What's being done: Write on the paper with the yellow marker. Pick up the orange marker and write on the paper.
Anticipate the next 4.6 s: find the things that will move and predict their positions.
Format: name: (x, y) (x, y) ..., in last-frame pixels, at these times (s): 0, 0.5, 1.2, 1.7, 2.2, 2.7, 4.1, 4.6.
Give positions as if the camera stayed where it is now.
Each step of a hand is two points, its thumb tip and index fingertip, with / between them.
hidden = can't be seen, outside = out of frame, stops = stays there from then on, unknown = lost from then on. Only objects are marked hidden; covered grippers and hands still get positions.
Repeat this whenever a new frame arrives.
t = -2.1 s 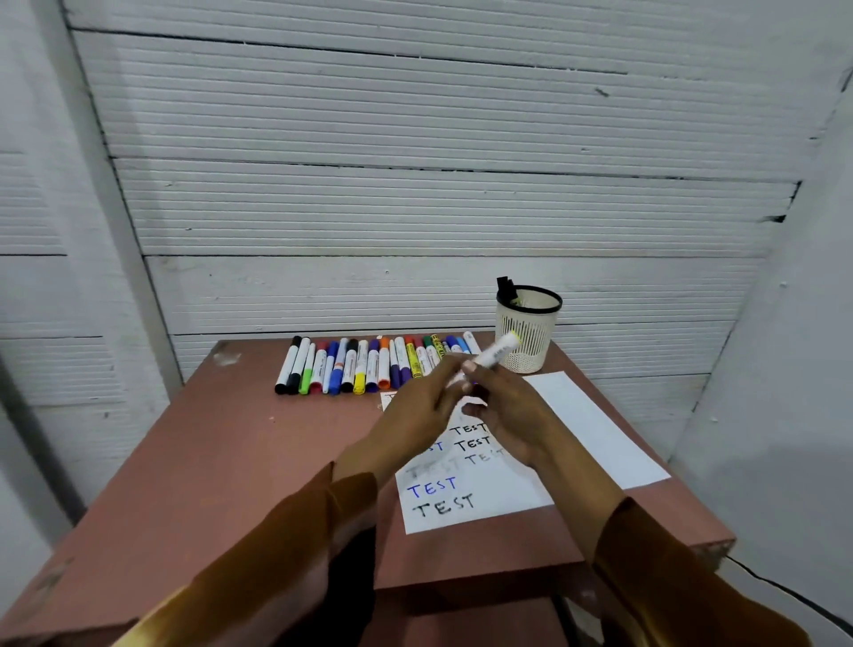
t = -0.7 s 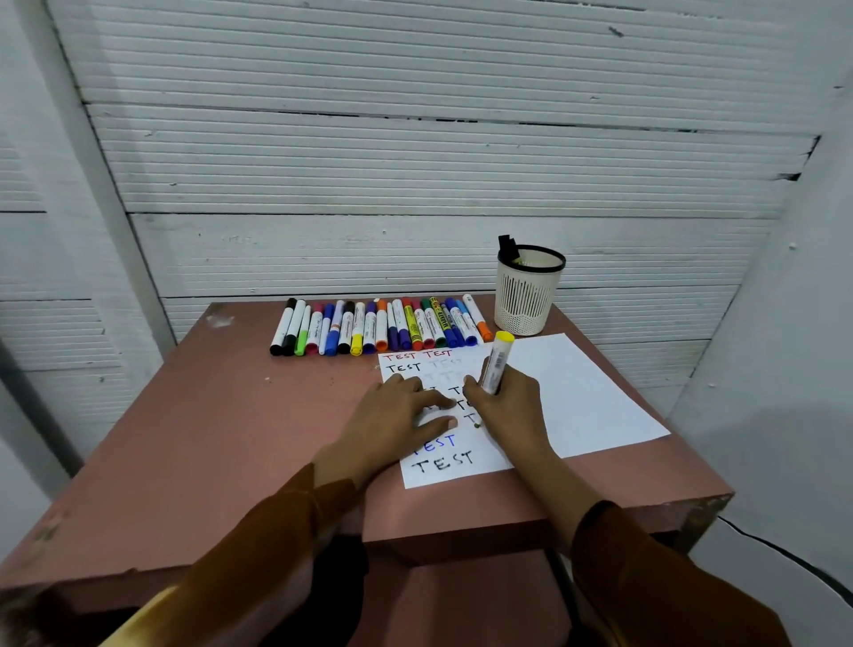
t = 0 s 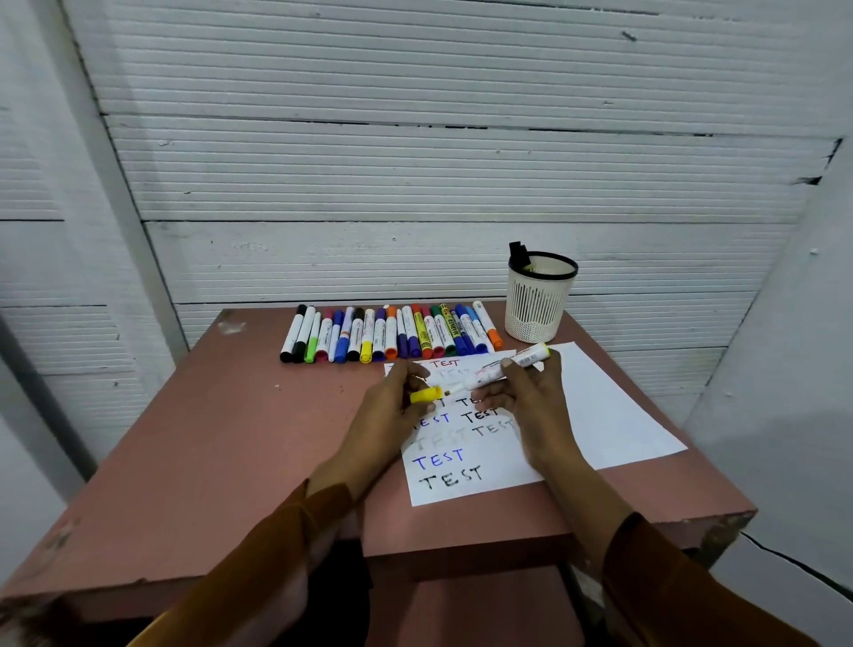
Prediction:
white marker with yellow cap: (496, 371) (469, 377) (468, 385) (361, 373) (350, 360) (349, 357) (336, 361) (336, 361)
white marker with orange cap: (488, 324) (488, 324) (488, 324) (488, 324) (488, 324) (489, 317) (477, 360) (522, 392)
left hand: (430, 401)/(433, 376) (427, 392)/(433, 379) (456, 404)/(454, 373) (350, 378)/(360, 356) (335, 366)/(341, 356) (342, 368)/(344, 359) (454, 376)/(444, 348) (444, 409)/(435, 398)
right hand: (504, 358)/(516, 350) (480, 372)/(498, 354) (478, 371)/(492, 374) (485, 335)/(492, 342) (507, 342)/(499, 341) (508, 331)/(505, 333) (470, 355)/(463, 353) (505, 366)/(509, 391)

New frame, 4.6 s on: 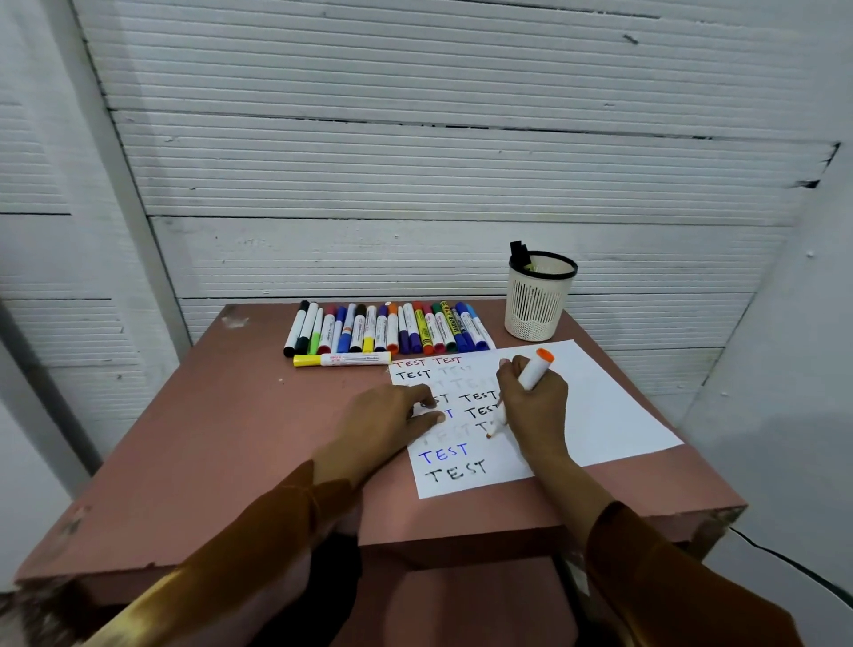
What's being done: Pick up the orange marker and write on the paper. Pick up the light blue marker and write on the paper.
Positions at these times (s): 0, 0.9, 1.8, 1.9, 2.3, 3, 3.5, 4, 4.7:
white marker with orange cap: (521, 388) (510, 366) (458, 374) (456, 373) (445, 368) (356, 365) (355, 365) (337, 367) (337, 367)
slim light blue and white marker: (481, 327) (481, 327) (481, 327) (481, 327) (481, 327) (481, 327) (492, 325) (457, 324) (477, 365)
left hand: (444, 404)/(435, 394) (413, 389)/(432, 369) (418, 386)/(420, 381) (416, 386)/(417, 379) (437, 374)/(440, 347) (340, 370)/(343, 366) (342, 382)/(346, 376) (408, 354)/(413, 313) (460, 375)/(462, 353)
right hand: (504, 363)/(508, 388) (499, 349)/(508, 350) (481, 367)/(481, 361) (475, 364)/(478, 363) (448, 363)/(459, 354) (493, 349)/(491, 339) (512, 337)/(510, 332) (488, 329)/(493, 328) (465, 374)/(464, 363)

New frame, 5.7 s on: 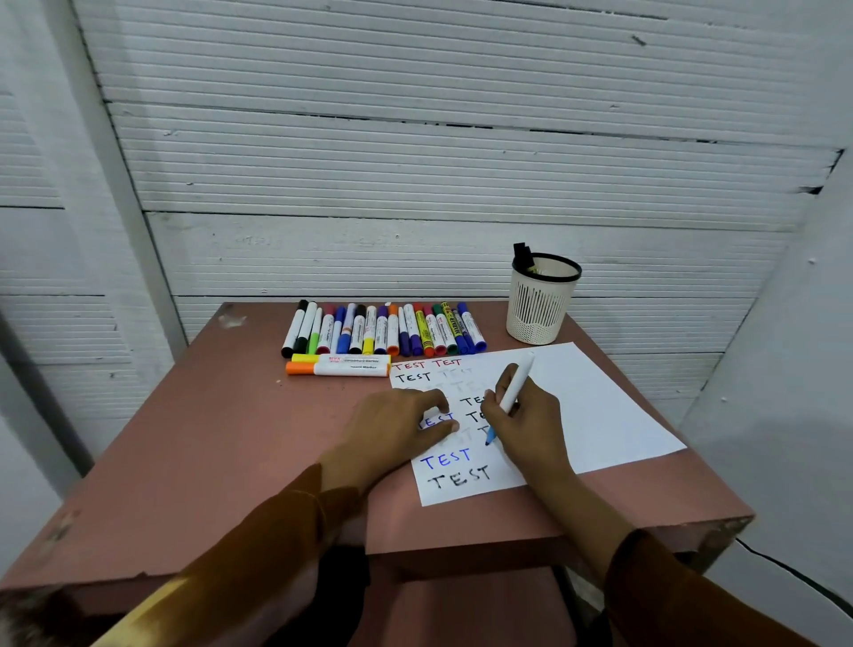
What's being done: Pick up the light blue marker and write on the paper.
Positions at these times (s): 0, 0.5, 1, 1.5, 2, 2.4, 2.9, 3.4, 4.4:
slim light blue and white marker: (509, 399) (539, 386) (511, 380) (536, 386) (532, 394) (523, 399) (523, 399) (528, 396) (522, 403)
left hand: (461, 414)/(450, 397) (412, 405)/(438, 377) (434, 394)/(448, 373) (467, 431)/(463, 397) (469, 433)/(464, 407) stops
right hand: (484, 388)/(494, 396) (499, 372)/(533, 367) (508, 367)/(531, 360) (502, 368)/(507, 377) (492, 406)/(508, 406) (487, 415)/(504, 412) (489, 405)/(509, 408) (492, 401)/(506, 401) (487, 417)/(502, 417)

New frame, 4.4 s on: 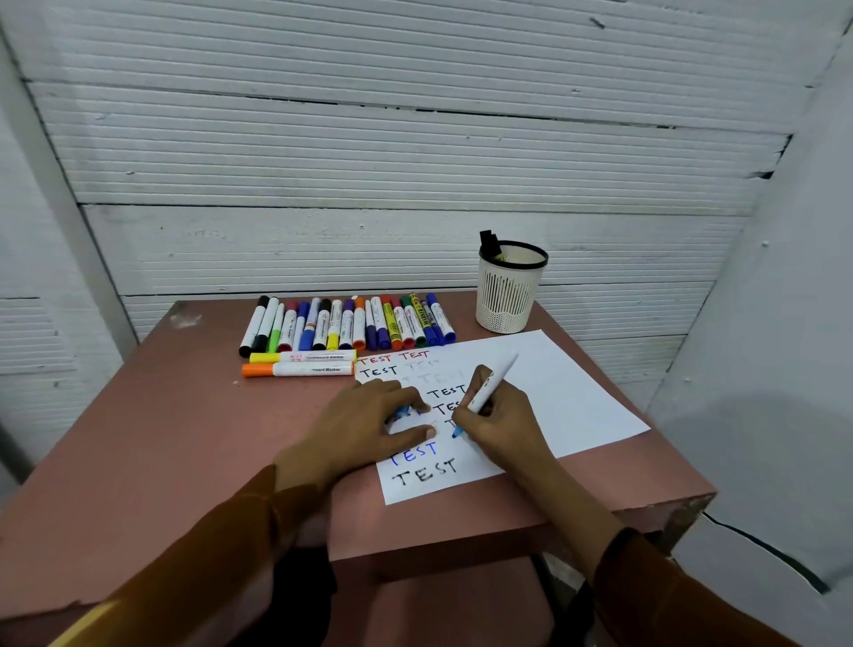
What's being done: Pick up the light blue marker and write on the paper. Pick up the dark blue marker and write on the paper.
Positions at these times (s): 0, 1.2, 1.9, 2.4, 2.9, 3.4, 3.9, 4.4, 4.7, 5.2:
slim light blue and white marker: (485, 394) (475, 373) (458, 380) (442, 387) (434, 389) (417, 388) (321, 375) stops
left hand: (435, 426)/(431, 403) (413, 399)/(417, 384) (411, 396)/(417, 383) (406, 393)/(414, 384) (400, 389)/(410, 376) (384, 398)/(390, 380) (303, 388)/(309, 365) (308, 386)/(314, 379) (307, 394)/(314, 385) (307, 393)/(315, 385)
right hand: (456, 409)/(470, 408) (470, 371)/(496, 349) (469, 375)/(493, 359) (461, 385)/(451, 375) (454, 378)/(450, 390) (451, 372)/(453, 371) (462, 369)/(463, 382) (465, 340)/(467, 343) (450, 344)/(445, 325) (463, 325)/(460, 316)

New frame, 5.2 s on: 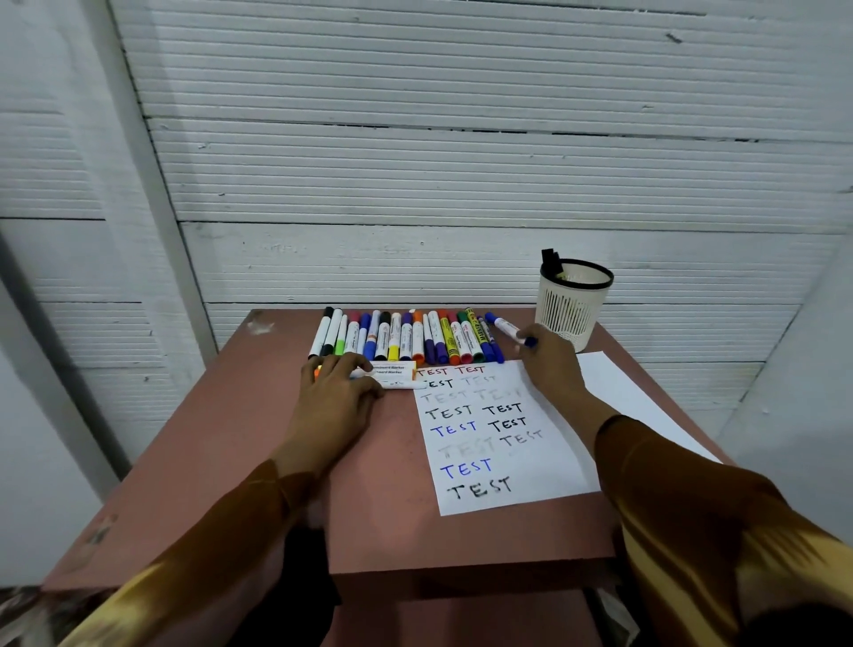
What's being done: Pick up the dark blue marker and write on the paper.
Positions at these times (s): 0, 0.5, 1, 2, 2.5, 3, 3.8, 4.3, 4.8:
thick white marker with dark blue cap: (510, 330) (506, 339) (512, 391) (558, 414) (558, 412) (560, 408) (535, 393) (534, 392) (506, 398)
left hand: (369, 403)/(377, 396) (392, 375)/(383, 359) (484, 404)/(483, 387) (474, 424)/(467, 414) (471, 422)/(464, 417) (470, 419)/(467, 403) (453, 402)/(466, 385) (464, 407)/(471, 386) (460, 407)/(467, 389)
right hand: (521, 343)/(518, 334) (539, 340)/(547, 345) (472, 396)/(481, 389) (519, 394)/(539, 413) (526, 393)/(547, 414) (527, 390)/(543, 406) (539, 379)/(551, 376) (540, 381)/(564, 366) (517, 403)/(534, 385)

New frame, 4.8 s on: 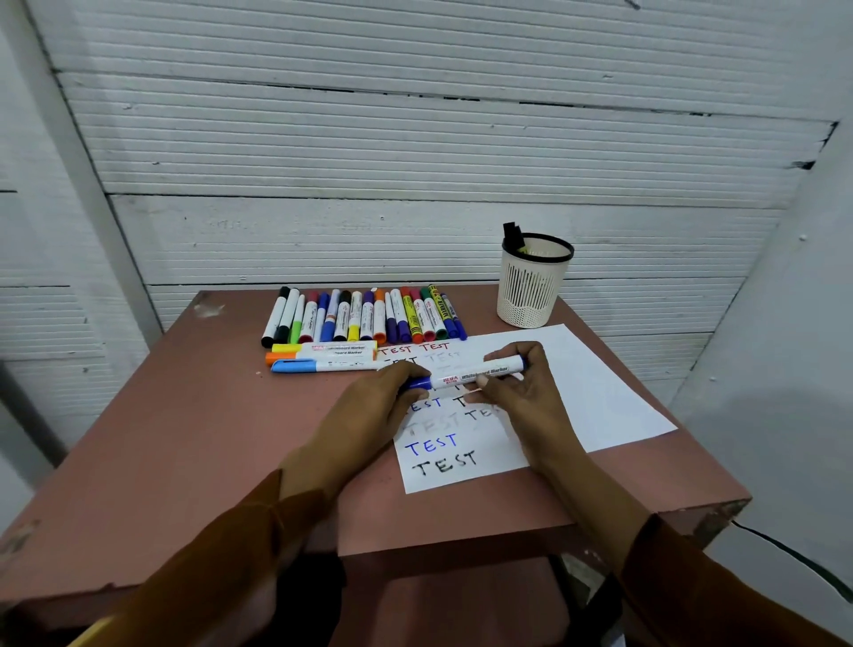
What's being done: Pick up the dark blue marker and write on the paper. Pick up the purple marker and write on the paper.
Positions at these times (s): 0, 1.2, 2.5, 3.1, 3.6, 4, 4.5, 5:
thick white marker with dark blue cap: (465, 374) (425, 381) (339, 370) (334, 370) (305, 377) stops
slim purple and silver marker: (454, 316) (454, 316) (454, 316) (461, 318) (432, 316) (451, 320) (485, 341) (499, 333)
left hand: (421, 384)/(428, 366) (400, 388)/(418, 364) (331, 387)/(334, 379) (326, 382)/(332, 388) (390, 320)/(386, 344) (443, 337)/(448, 341) (462, 356)/(464, 356) (454, 362)/(450, 356)
right hand: (478, 379)/(495, 359) (481, 356)/(485, 367) (466, 340)/(458, 332) (490, 334)/(483, 339) (456, 361)/(459, 355) (443, 337)/(432, 325) (466, 351)/(457, 340) (501, 319)/(494, 317)

